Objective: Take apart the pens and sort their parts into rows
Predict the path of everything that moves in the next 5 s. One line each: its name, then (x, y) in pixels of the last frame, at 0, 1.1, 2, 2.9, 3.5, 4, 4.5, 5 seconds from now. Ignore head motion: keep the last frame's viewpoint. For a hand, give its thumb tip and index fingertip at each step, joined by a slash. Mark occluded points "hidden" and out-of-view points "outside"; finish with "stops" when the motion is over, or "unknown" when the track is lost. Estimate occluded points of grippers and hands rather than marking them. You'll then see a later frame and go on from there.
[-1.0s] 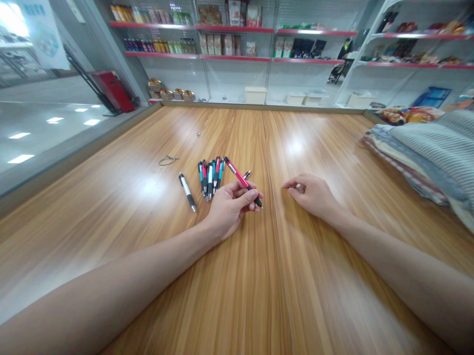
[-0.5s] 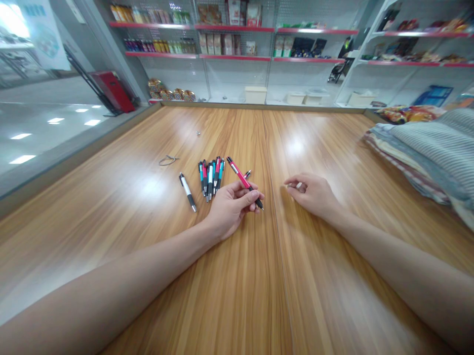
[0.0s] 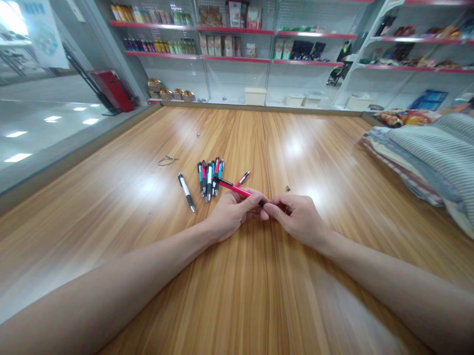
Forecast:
red pen barrel: (233, 188) (232, 177) (240, 188) (259, 185) (256, 186) stops
black pen grip: (261, 203) (263, 206) (263, 208) (271, 217) (269, 219) (268, 217) stops
white ink refill: hidden (252, 195) (258, 185) (310, 173) (296, 199) (302, 218) (295, 217) (292, 217)
left hand: (263, 195)/(267, 203) (249, 180)/(255, 191) (264, 196)/(265, 206) (279, 197)/(275, 207) stops
right hand: (267, 208)/(269, 216) (269, 212)/(273, 224) (265, 218)/(270, 230) (331, 167)/(328, 168) (301, 191)/(299, 188) (306, 215)/(305, 216) (296, 218)/(298, 219) (290, 217)/(291, 217)

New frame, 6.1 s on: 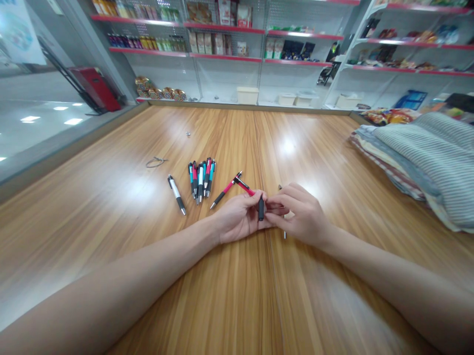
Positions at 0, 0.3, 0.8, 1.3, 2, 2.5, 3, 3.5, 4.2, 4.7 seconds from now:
right hand: (270, 215)/(269, 207) (273, 207)/(270, 207) (285, 206)/(283, 206) (286, 213)/(284, 213) (287, 214)/(285, 214) (289, 193)/(287, 193) (287, 209)/(284, 209) (286, 207)/(283, 207) (287, 192)/(292, 196) (287, 195)/(284, 191)

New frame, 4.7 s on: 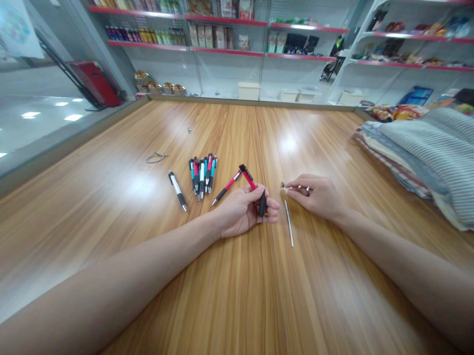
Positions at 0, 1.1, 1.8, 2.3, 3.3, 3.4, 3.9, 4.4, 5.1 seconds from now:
black pen grip: (262, 205) (263, 205) (263, 205) (262, 205) (262, 205) (262, 205) (266, 203) (275, 194) (307, 176)
right hand: (290, 191)/(286, 188) (289, 195)/(284, 193) (288, 195)/(282, 195) (288, 195)/(283, 191) (293, 209)/(288, 212) (293, 208)/(288, 212) (289, 208)/(292, 197) (285, 203)/(280, 195) (312, 177)/(313, 173)

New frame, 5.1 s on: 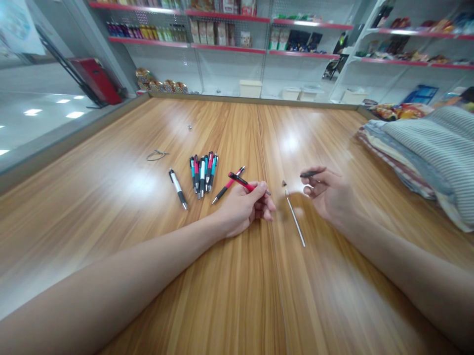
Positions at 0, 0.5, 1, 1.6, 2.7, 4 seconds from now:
red pen barrel: (243, 182) (250, 192) (248, 192) (252, 212) (248, 204) (246, 205)
black pen grip: (309, 175) (313, 193) (311, 196) (308, 201) (297, 171) hidden
left hand: (269, 184)/(266, 196) (274, 188)/(271, 204) (274, 188)/(271, 204) (279, 197)/(276, 211) (273, 189)/(277, 204) (274, 191)/(277, 206)
right hand: (314, 176)/(314, 171) (291, 197)/(290, 197) (298, 217)/(292, 221) (285, 208)/(285, 205) (285, 171)/(282, 170) (289, 170)/(288, 172)

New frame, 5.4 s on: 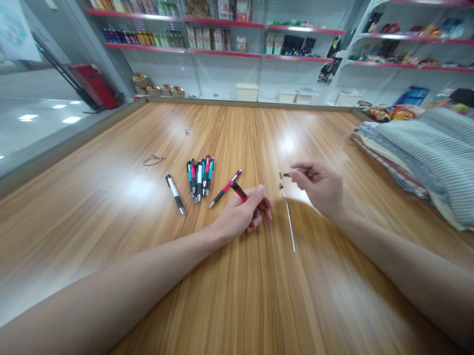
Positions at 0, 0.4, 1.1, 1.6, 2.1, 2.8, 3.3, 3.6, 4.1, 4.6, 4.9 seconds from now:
red pen barrel: (240, 192) (244, 199) (245, 202) (241, 199) (247, 198) (247, 190) (260, 183) stops
black pen grip: (289, 175) (279, 202) (276, 203) (273, 206) (276, 208) (303, 192) (302, 192) (304, 205) (302, 204) (300, 203) (303, 207)
white ink refill: (290, 227) (290, 227) (290, 227) (290, 227) (290, 227) (290, 227) (290, 227) (290, 227) (294, 227) (299, 250) (298, 250)
left hand: (264, 186)/(271, 210) (271, 195)/(264, 216) (266, 195)/(250, 214) (263, 194)/(248, 214) (268, 193)/(255, 215) (246, 181)/(250, 205) (258, 184)/(250, 206) stops
right hand: (292, 173)/(291, 168) (272, 207)/(269, 199) (273, 210)/(268, 203) (272, 212)/(268, 205) (266, 210)/(267, 210) (302, 186)/(294, 191) (298, 190)/(296, 176) (298, 203)/(298, 196) (291, 220)/(305, 233) (298, 229)/(320, 246) (297, 203)/(318, 217)

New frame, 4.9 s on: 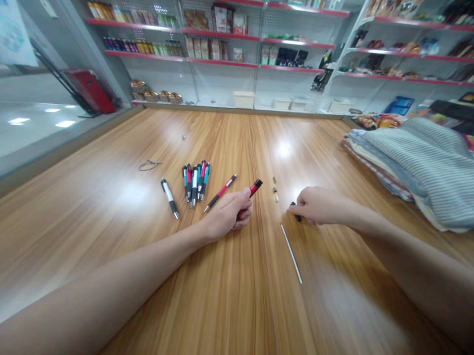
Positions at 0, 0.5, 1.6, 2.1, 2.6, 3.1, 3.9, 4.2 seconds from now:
red pen barrel: (253, 188) (253, 189) (254, 188) (261, 199) (261, 201) (264, 201) (271, 207) (271, 201)
black pen grip: (295, 211) (280, 214) stops
white ink refill: (291, 253) (291, 253) (292, 261) stops
left hand: (250, 189)/(240, 210) (250, 188)/(241, 210) (250, 189)/(240, 211) (259, 201)/(265, 210) (259, 202)/(262, 201) (251, 200)/(251, 209) (264, 221)/(265, 221) (263, 214)/(262, 222)
right hand: (290, 207)/(310, 220) (278, 210)/(294, 220) (298, 261)/(307, 281) (282, 200)/(282, 177) (275, 206)/(272, 203) (276, 205)/(275, 205) (274, 212)/(279, 195) (281, 198)/(288, 188)

